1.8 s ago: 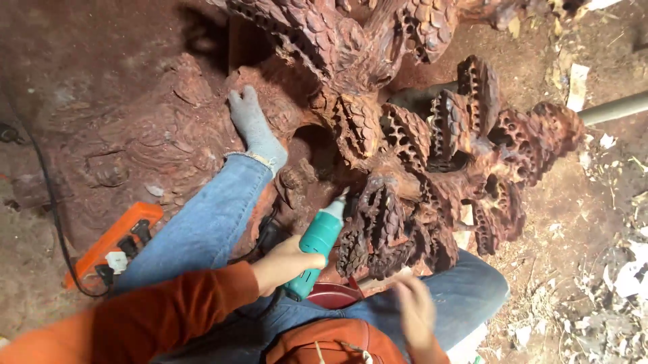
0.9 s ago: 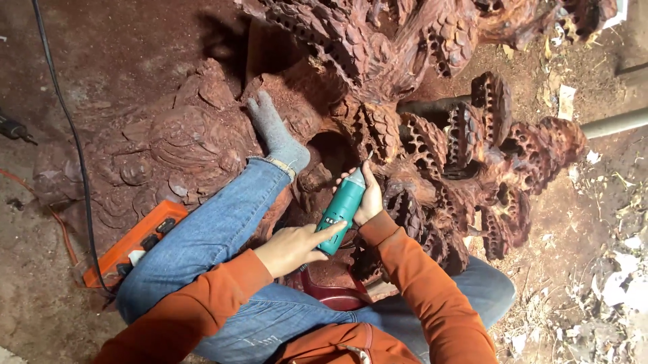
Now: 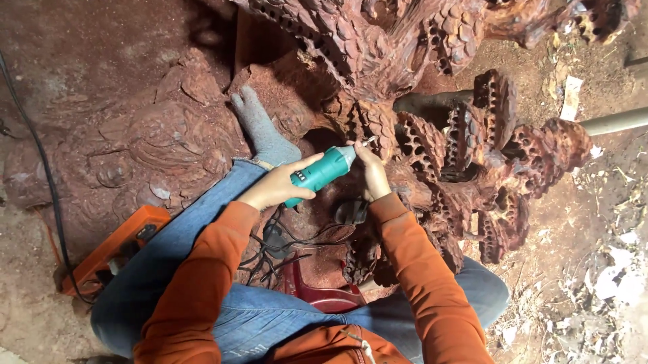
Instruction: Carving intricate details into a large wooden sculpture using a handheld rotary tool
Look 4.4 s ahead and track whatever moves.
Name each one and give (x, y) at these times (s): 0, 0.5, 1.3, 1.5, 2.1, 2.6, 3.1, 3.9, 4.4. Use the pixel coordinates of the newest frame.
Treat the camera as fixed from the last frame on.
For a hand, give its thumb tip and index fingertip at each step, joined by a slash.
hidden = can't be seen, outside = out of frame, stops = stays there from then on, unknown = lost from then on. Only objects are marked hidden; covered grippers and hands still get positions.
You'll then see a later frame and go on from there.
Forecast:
teal rotary carving tool: (323, 170) (324, 166) (324, 173) (326, 177) (329, 179) (331, 181) stops
left hand: (318, 199)/(324, 158) (318, 192)/(327, 153) (322, 200)/(325, 161) (326, 204)/(327, 164) (330, 205)/(331, 165) (332, 208)/(331, 167) (333, 209)/(331, 168) (332, 212)/(333, 171) (326, 212)/(327, 172)
right hand: (362, 141)/(353, 140) (361, 136)/(348, 136) (361, 141)/(352, 144) (361, 143)/(354, 148) (361, 144)/(353, 147) (362, 147)/(355, 149) (361, 147)/(356, 152) (362, 148)/(358, 155) (354, 150)/(352, 159)

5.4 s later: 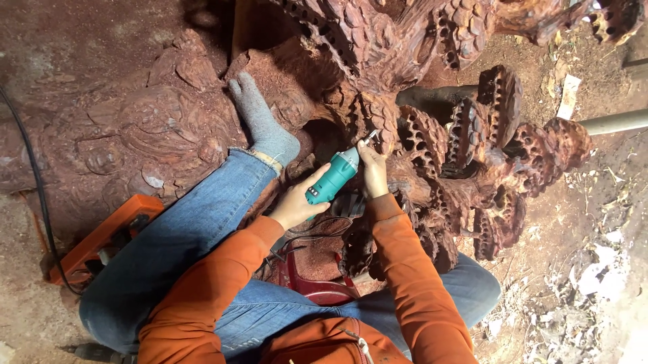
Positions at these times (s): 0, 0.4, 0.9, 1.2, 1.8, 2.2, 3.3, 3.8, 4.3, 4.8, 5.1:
teal rotary carving tool: (333, 177) (332, 175) (332, 166) (332, 165) (327, 166) (325, 162) (330, 168) (333, 171) (332, 171) (328, 167) (328, 164)
left hand: (333, 207)/(331, 165) (333, 204)/(330, 162) (335, 195)/(331, 153) (335, 193)/(330, 153) (329, 194)/(328, 153) (321, 190)/(324, 149) (330, 195)/(330, 154) (334, 197)/(332, 157) (331, 199)/(332, 157) (329, 195)/(328, 155) (327, 192)/(328, 152)
right hand: (362, 140)/(355, 150) (359, 136)/(353, 148) (357, 125)/(353, 143) (358, 125)/(353, 141) (358, 129)/(353, 141) (361, 127)/(354, 137) (361, 130)/(357, 141) (362, 133)/(357, 144) (364, 136)/(360, 146) (355, 130)/(350, 142) (357, 126)/(351, 139)

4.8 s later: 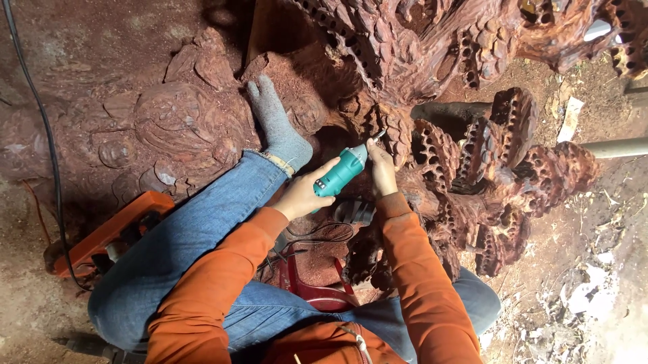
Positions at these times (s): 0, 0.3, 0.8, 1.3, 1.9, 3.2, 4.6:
right hand: (370, 138)/(363, 149) (373, 134)/(365, 146) (368, 135)/(361, 148) (372, 127)/(363, 138) (369, 125)/(361, 136) (376, 137)/(366, 147) (376, 133)/(365, 144)

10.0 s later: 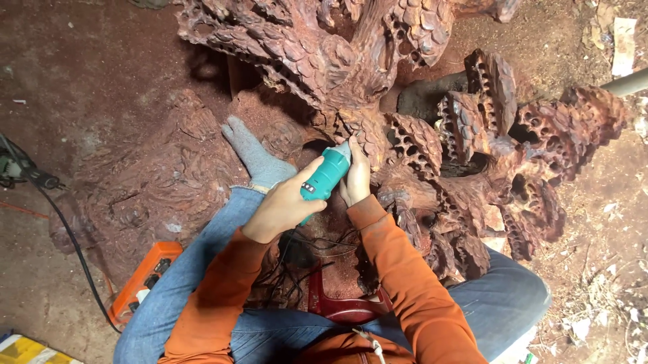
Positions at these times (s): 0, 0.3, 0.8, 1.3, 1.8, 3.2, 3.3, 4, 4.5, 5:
teal rotary carving tool: (326, 175) (328, 174) (327, 175) (319, 176) (318, 182) (327, 201) (328, 210) (343, 208) (343, 205) (344, 197)
left hand: (327, 203)/(325, 159) (327, 204)/(323, 161) (325, 207)/(326, 160) (314, 208)/(320, 160) (318, 215)/(318, 168) (322, 234)/(325, 187) (326, 241)/(324, 194) (356, 234)/(339, 191) (352, 232)/(340, 189) (351, 224)/(338, 184)
right hand: (354, 139)/(339, 139) (352, 139)/(340, 137) (352, 140)/(341, 139) (351, 142)/(339, 141) (346, 142)/(336, 147) (357, 162)/(343, 166) (353, 169)/(341, 173) (357, 164)/(357, 179) (362, 163)/(363, 180) (360, 155)/(359, 173)

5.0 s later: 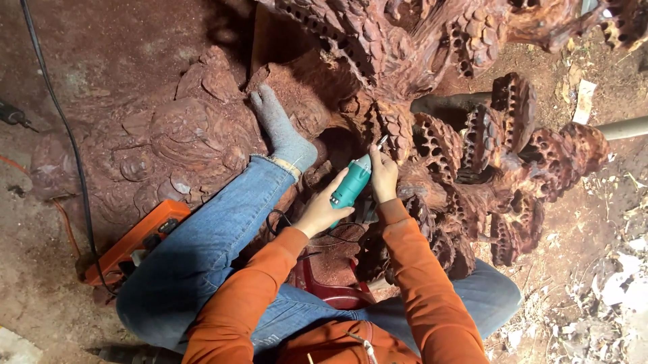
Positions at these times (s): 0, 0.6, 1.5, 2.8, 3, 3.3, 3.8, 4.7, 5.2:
teal rotary carving tool: (351, 184) (350, 182) (357, 186) (362, 189) (360, 195) (358, 188) (356, 176) (349, 161) (348, 160)
left hand: (357, 210)/(350, 169) (353, 208)/(347, 168) (361, 213)/(355, 172) (364, 217)/(360, 173) (365, 221)/(357, 178) (364, 212)/(351, 170) (368, 201)/(355, 159) (354, 186)/(349, 144) (356, 186)/(350, 144)
right hand: (373, 146)/(367, 163) (375, 142)/(366, 159) (377, 147)/(372, 166) (385, 148)/(380, 166) (379, 154)/(374, 169) (373, 147)/(371, 165) (371, 135)/(373, 158) (372, 123)/(367, 142) (371, 124)/(366, 143)

